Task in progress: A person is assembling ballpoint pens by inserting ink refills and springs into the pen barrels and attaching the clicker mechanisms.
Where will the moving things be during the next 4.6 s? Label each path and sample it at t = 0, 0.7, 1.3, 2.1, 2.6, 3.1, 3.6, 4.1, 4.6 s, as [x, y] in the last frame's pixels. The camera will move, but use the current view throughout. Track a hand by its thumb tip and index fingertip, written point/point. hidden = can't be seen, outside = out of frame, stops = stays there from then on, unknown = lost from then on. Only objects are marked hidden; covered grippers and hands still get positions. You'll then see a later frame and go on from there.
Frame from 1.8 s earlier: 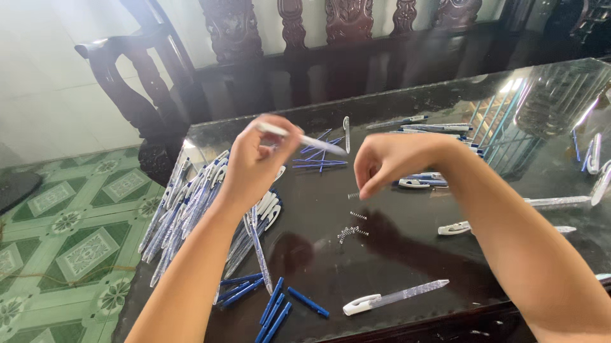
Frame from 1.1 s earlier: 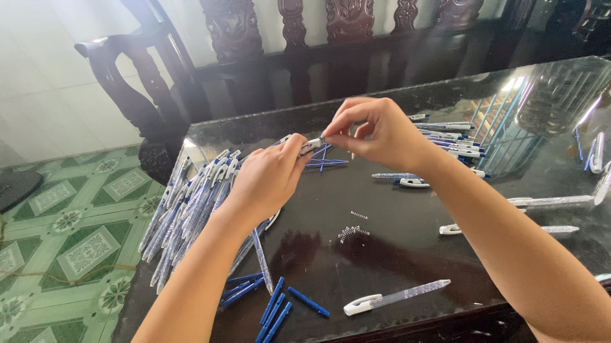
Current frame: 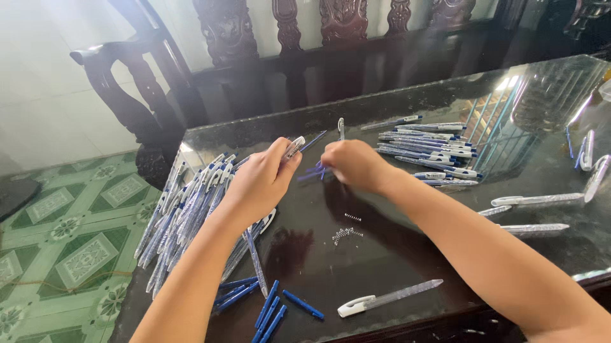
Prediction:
clear pen barrel with white clip: [289, 152] [293, 155] [293, 157] [243, 139] [272, 151] [282, 162] [277, 158] [287, 160] [294, 160]
thin blue ink refill: [317, 171] [350, 99] [335, 109] [257, 106] [287, 124] [310, 139] [300, 137] hidden hidden
blue clicker tube: [303, 304] [303, 304] [303, 304] [290, 301] [343, 109] [336, 113] [321, 118] [314, 143] hidden
left hand: [293, 156]/[292, 161] [298, 159]/[299, 165] [301, 157]/[306, 161] [255, 113]/[265, 125] [290, 134]/[296, 144] [305, 148]/[307, 151] [294, 146]/[299, 150] [301, 160]/[308, 144] [299, 164]/[309, 123]
right hand: [334, 168]/[331, 168] [325, 109]/[324, 109] [310, 128]/[310, 126] [300, 311]/[300, 294] [346, 102]/[335, 95] [350, 98]/[339, 98] [329, 109]/[318, 113] [327, 127]/[322, 144] [311, 138]/[337, 170]

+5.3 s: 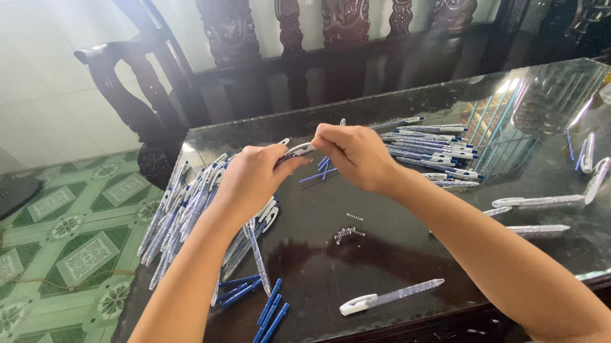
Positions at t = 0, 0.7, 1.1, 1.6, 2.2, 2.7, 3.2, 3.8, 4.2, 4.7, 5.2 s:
clear pen barrel with white clip: [288, 154] [292, 157] [295, 163] [431, 131] hidden hidden hidden hidden hidden hidden hidden
clear pen barrel with white clip: [392, 296] [392, 296] [392, 296] [392, 296] [327, 157] [294, 153] [302, 159] [302, 157] [294, 153] [300, 160] [302, 164]
small metal spring: [355, 216] [355, 216] [355, 216] [355, 216] [354, 215] [332, 137] [315, 135] [317, 137] hidden hidden hidden
left hand: [296, 160]/[283, 172] [296, 164]/[280, 168] [307, 174]/[289, 165] [390, 319]/[375, 277] [315, 168]/[316, 153] [303, 151]/[311, 155] [313, 155]/[322, 165] [313, 154]/[321, 163] [306, 147]/[317, 156] [309, 157]/[316, 173] [311, 159]/[318, 173]
right hand: [317, 136]/[326, 155] [312, 135]/[341, 159] [315, 148]/[318, 166] [454, 121]/[458, 118] [354, 221]/[350, 209] [335, 141]/[326, 136] [321, 134]/[316, 129] [322, 142]/[318, 134] [331, 163]/[321, 158] [333, 165]/[330, 166] [313, 184]/[312, 184]

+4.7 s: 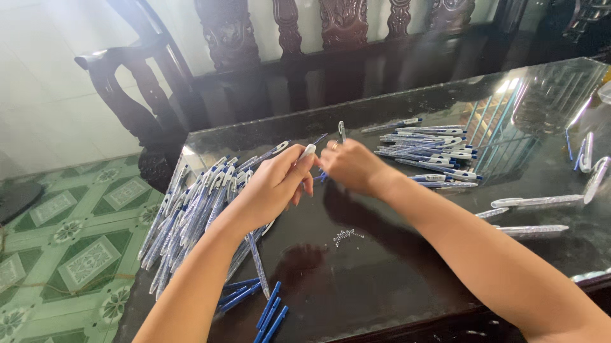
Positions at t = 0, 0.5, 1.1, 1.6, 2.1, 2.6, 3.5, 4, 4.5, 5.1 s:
clear pen barrel with white clip: [298, 162] [299, 166] [299, 170] [304, 170] [302, 169] [293, 159] [231, 190] [246, 190] [247, 176] [261, 159]
thin blue ink refill: hidden hidden hidden [342, 118] [342, 112] [313, 130] [302, 177] [298, 193] [309, 150] [312, 128]
blue clicker tube: [268, 304] [268, 304] [268, 304] [268, 304] [268, 304] [268, 304] [271, 301] [312, 156] [350, 99] [348, 118]
left hand: [307, 159]/[314, 175] [309, 161]/[316, 175] [308, 167]/[310, 185] [315, 170]/[317, 184] [313, 167]/[319, 178] [301, 146]/[313, 165] [294, 173]/[278, 188] [289, 195]/[287, 194] [284, 163]/[288, 165] [281, 145]/[287, 150]
right hand: [332, 167]/[329, 168] [312, 185]/[311, 186] [315, 191]/[311, 185] [341, 103]/[329, 101] [345, 92]/[331, 95] [301, 142]/[303, 124] [282, 283]/[283, 286] [320, 169]/[316, 174] [346, 114]/[341, 108] [351, 116]/[341, 121]

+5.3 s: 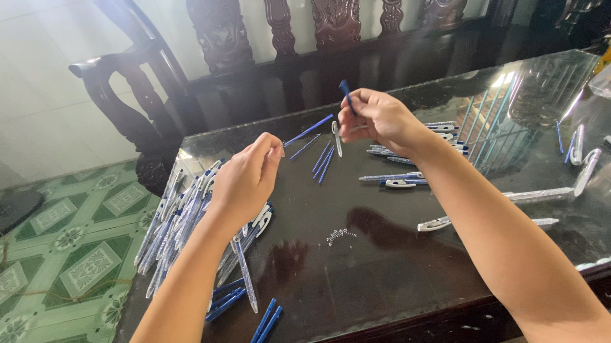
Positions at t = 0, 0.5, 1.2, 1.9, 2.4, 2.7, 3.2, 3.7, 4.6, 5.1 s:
clear pen barrel with white clip: [254, 164] [255, 165] [259, 165] [269, 165] [270, 165] [275, 161] [276, 150] [284, 153] [288, 156] [308, 140]
blue clicker tube: [348, 98] [341, 98] [347, 87] [330, 100] [304, 143] [304, 141] [306, 134] hidden hidden hidden
left hand: [274, 150]/[279, 156] [275, 147]/[279, 153] [277, 144]/[283, 153] [283, 151]/[290, 155] [294, 154]/[287, 155] [291, 156]/[293, 146] [285, 150]/[288, 139] [289, 157]/[291, 142] [290, 161]/[293, 149] [297, 173]/[285, 135]
right hand: [348, 99]/[337, 108] [343, 93]/[336, 102] [351, 85]/[341, 91] [326, 101]/[325, 105] [314, 125]/[295, 136] [309, 131]/[312, 128] [314, 126]/[310, 129] [310, 135]/[323, 154] [307, 124]/[330, 161] [342, 126]/[336, 134]

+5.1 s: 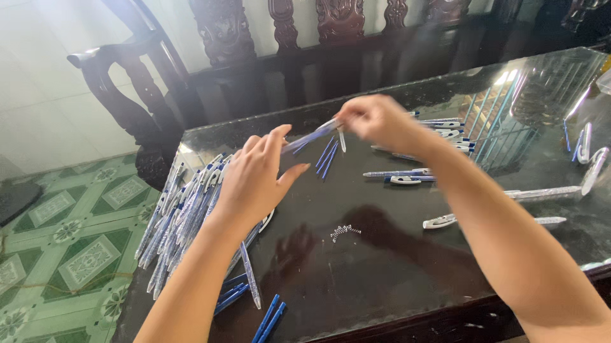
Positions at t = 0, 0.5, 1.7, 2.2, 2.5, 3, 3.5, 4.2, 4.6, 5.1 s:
clear pen barrel with white clip: [311, 136] [428, 122] hidden hidden hidden hidden hidden hidden hidden hidden
clear pen barrel with white clip: hidden hidden [268, 134] [302, 162] [308, 177] [311, 174] [298, 153] [298, 157] [299, 159] [313, 168]
thin blue ink refill: hidden [326, 151] [326, 151] [326, 151] [326, 151] hidden hidden hidden [333, 125] [351, 117]
tangled bunch of metal springs: [344, 231] [344, 231] [342, 232] [346, 210] stops
clear pen barrel with white clip: [342, 137] [342, 137] [342, 137] [342, 137] [342, 137] [342, 137] [342, 137] [349, 132] stops
left hand: [300, 169]/[288, 130] [306, 182]/[295, 169] [276, 138]/[278, 125] [306, 168]/[306, 162] [317, 176]/[322, 171] [317, 173]/[322, 180] [298, 152]/[311, 161] [297, 156]/[307, 168] [299, 157]/[307, 164] [313, 167]/[323, 178]
right hand: [346, 122]/[340, 130] [434, 113]/[446, 109] [353, 239]/[350, 220] [355, 205]/[354, 201] [344, 168]/[339, 166] [339, 169]/[332, 151] [327, 157]/[312, 148] [328, 179]/[326, 175] [334, 129]/[328, 123] [365, 81]/[362, 69]

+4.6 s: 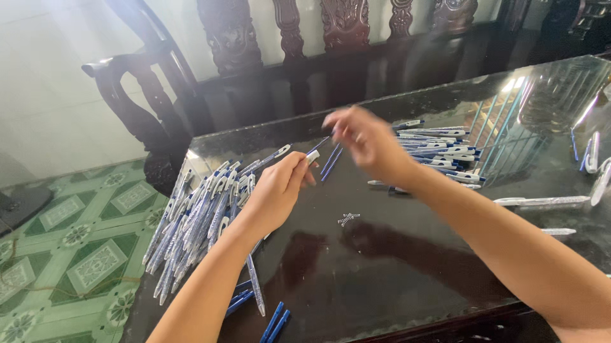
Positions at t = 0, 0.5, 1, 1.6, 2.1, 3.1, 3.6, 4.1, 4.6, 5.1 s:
clear pen barrel with white clip: [303, 165] [316, 174] [307, 166] [277, 169] [279, 171] [288, 173] stops
thin blue ink refill: [336, 131] [353, 124] [323, 149] [299, 151] [302, 154] [311, 149] [310, 150] [308, 151] [306, 157] [310, 159]
blue clicker tube: [272, 323] [272, 323] [272, 323] [272, 323] [297, 283] [315, 197] [313, 171] [326, 131] [330, 137] [335, 150]
blue clicker tube: [279, 327] [279, 327] [279, 327] [279, 327] [294, 290] [300, 257] stops
left hand: [303, 162]/[311, 170] [316, 172]/[326, 183] [313, 165]/[327, 156] [297, 156]/[304, 163] [299, 159]/[306, 160] [308, 159]/[313, 159] [301, 165]/[306, 169] [304, 159]/[310, 160] [309, 161]/[315, 158] [309, 164]/[315, 158]
right hand: [336, 136]/[331, 130] [366, 90]/[364, 79] [322, 137]/[324, 120] [275, 307]/[258, 296] [304, 282]/[303, 271] [320, 198]/[308, 194] [321, 164]/[316, 163] [322, 150]/[320, 147] [324, 144]/[324, 138] [324, 152]/[317, 149]

